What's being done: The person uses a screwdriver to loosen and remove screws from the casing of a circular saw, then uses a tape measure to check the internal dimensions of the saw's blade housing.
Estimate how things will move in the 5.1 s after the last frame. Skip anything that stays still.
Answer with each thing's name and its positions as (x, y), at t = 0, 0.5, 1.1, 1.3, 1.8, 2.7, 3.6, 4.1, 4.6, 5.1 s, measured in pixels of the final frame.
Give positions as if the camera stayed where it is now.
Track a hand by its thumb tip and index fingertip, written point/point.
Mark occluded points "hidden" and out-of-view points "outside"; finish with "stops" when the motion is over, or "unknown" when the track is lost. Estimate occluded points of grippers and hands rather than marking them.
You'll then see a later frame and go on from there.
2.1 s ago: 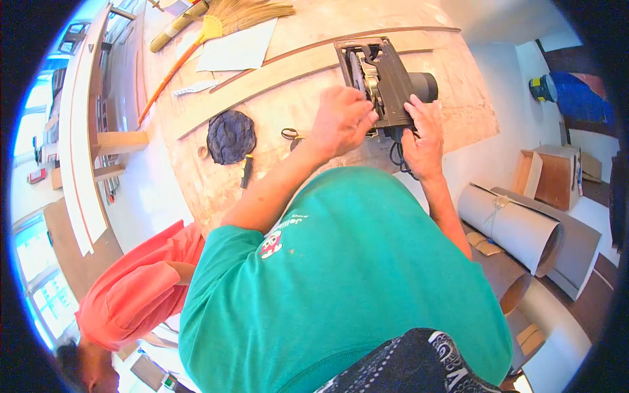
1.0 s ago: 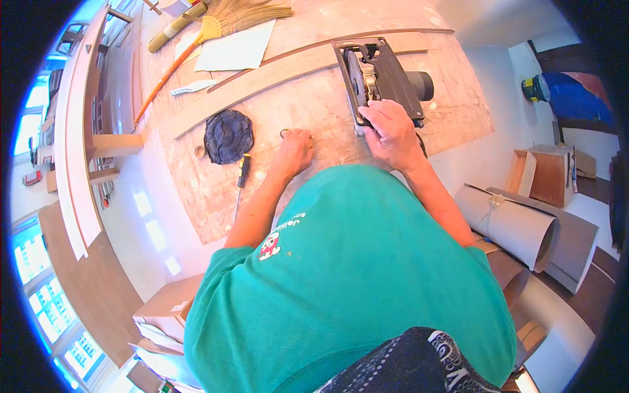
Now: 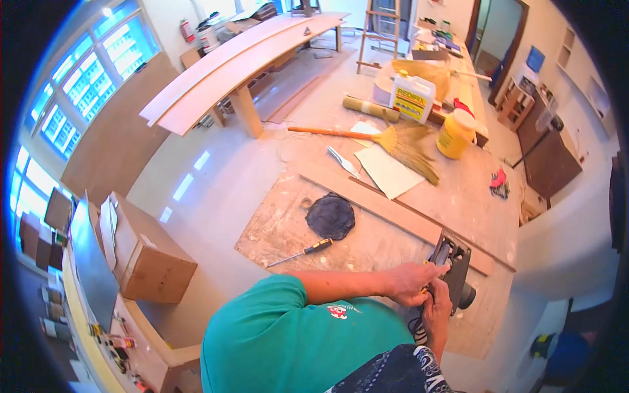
black and yellow tape measure: hidden hidden (386, 223) (398, 231) (400, 242) (397, 246) (387, 249) stops
left hand: (424, 295)/(446, 264) (393, 278)/(402, 273) (389, 224)/(386, 222) (405, 232)/(402, 231) (407, 243)/(403, 242) (403, 247)/(400, 248) (396, 257)/(389, 251) (397, 259)/(387, 256) stops
right hand: (429, 291)/(430, 281) (427, 292)/(430, 283) (420, 291)/(426, 283) (419, 292)/(425, 284) (419, 292)/(425, 283) (418, 297)/(423, 282) (417, 299)/(423, 284) stops

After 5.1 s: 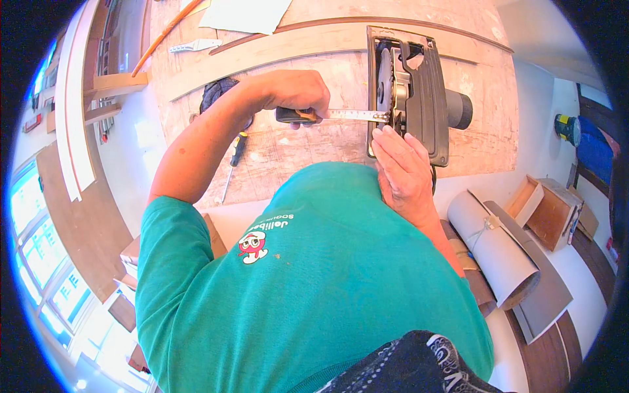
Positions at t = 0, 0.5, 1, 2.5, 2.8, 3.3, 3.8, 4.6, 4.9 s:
black circular saw: (412, 95) (411, 93) (406, 87) (409, 82) (410, 83) (411, 90) stops
black and yellow tape measure: (297, 115) (296, 114) (303, 57) (303, 56) (301, 57) (289, 112) (290, 118) stops
left hand: (325, 116)/(309, 121) (324, 114)/(310, 119) (327, 57)/(316, 63) (329, 57)/(320, 62) (326, 57)/(315, 62) (319, 113)/(305, 117) (321, 120)/(303, 123) (325, 119)/(307, 124) (319, 124)/(309, 122)
right hand: (384, 163)/(374, 143) (383, 165)/(374, 144) (389, 175)/(378, 150) (386, 174)/(377, 158) (386, 175)/(379, 157) (388, 176)/(378, 153) stops

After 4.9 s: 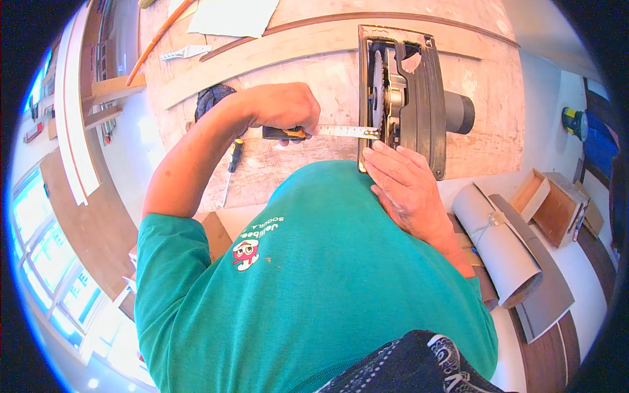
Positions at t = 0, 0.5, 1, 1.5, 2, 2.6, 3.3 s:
black circular saw: (406, 101) (407, 101) (402, 101) (400, 102) (403, 102) (399, 116) (367, 159)
black and yellow tape measure: (284, 133) (285, 135) (289, 132) (296, 130) (306, 131) (310, 153) (332, 196)
left hand: (310, 135)/(300, 132) (312, 135)/(294, 138) (314, 137)/(300, 138) (338, 128)/(309, 137) (340, 129)/(322, 130) (344, 132)/(323, 140) (317, 179)/(327, 187)
right hand: (379, 188)/(368, 164) (379, 189)/(368, 165) (382, 187)/(368, 163) (383, 185)/(368, 162) (381, 182)/(368, 162) (381, 176)/(369, 155) (333, 211)/(334, 172)

